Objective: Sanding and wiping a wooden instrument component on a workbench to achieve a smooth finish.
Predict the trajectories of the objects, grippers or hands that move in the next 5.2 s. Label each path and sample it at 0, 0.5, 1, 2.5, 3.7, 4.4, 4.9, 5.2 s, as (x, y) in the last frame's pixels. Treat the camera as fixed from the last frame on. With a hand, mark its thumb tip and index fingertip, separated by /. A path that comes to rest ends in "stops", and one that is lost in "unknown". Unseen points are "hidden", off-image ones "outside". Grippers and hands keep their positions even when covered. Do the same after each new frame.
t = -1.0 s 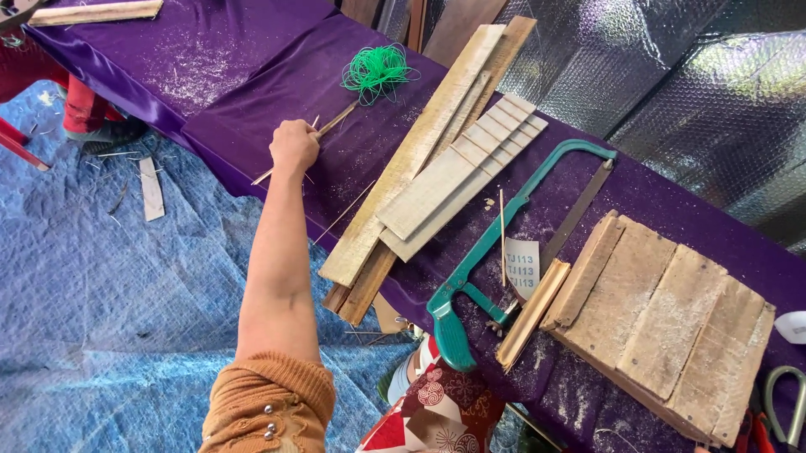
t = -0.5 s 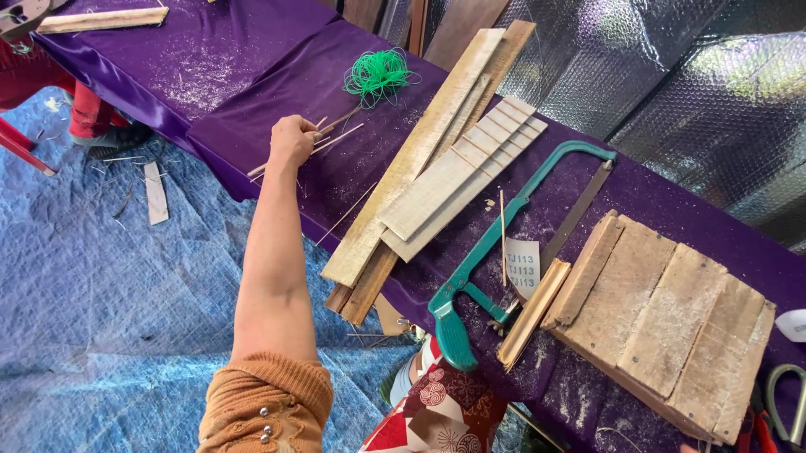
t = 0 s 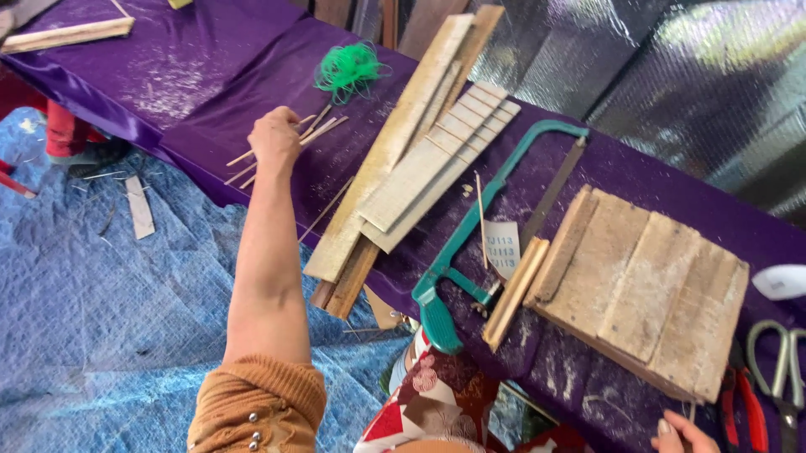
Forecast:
single thin bamboo stick: (481, 221) (491, 226) (482, 207) (570, 347) (532, 260) stops
sandpaper piece printed TJ113: (501, 248) (501, 248) (501, 248) (510, 239) (552, 329) (451, 231) stops
short grooved wooden component: (515, 293) (515, 293) (515, 293) (515, 293) (515, 293) (523, 294) (521, 318) (527, 311)
left hand: (290, 127)/(305, 123) (504, 190)/(470, 203) (493, 173)/(494, 189) (503, 228)/(498, 224) (529, 334)/(540, 296) (452, 251)/(442, 216) (529, 300)/(503, 247) (546, 297)/(539, 277)

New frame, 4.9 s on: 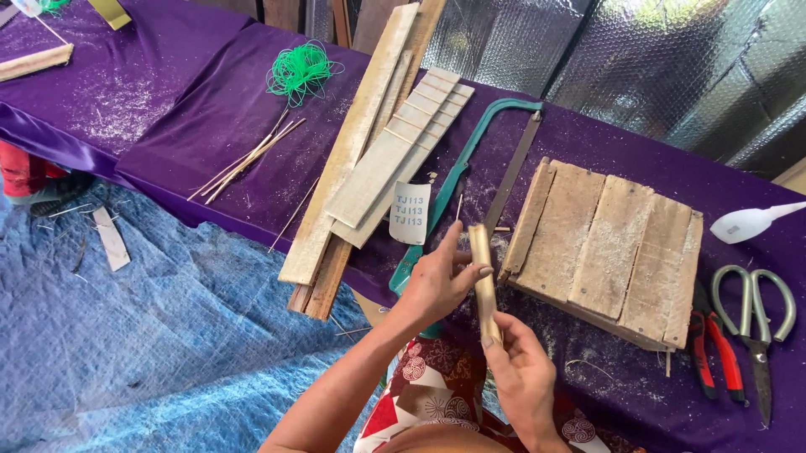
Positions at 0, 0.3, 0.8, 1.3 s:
short grooved wooden component: (485, 286) (493, 279) (564, 326) (568, 331)
left hand: (488, 268)/(460, 221) (498, 260)/(493, 244) (495, 217)/(497, 215) (501, 222)/(500, 229)
right hand: (485, 341)/(492, 316) (505, 352)/(519, 323) (542, 340)/(551, 323) (546, 348)/(553, 331)

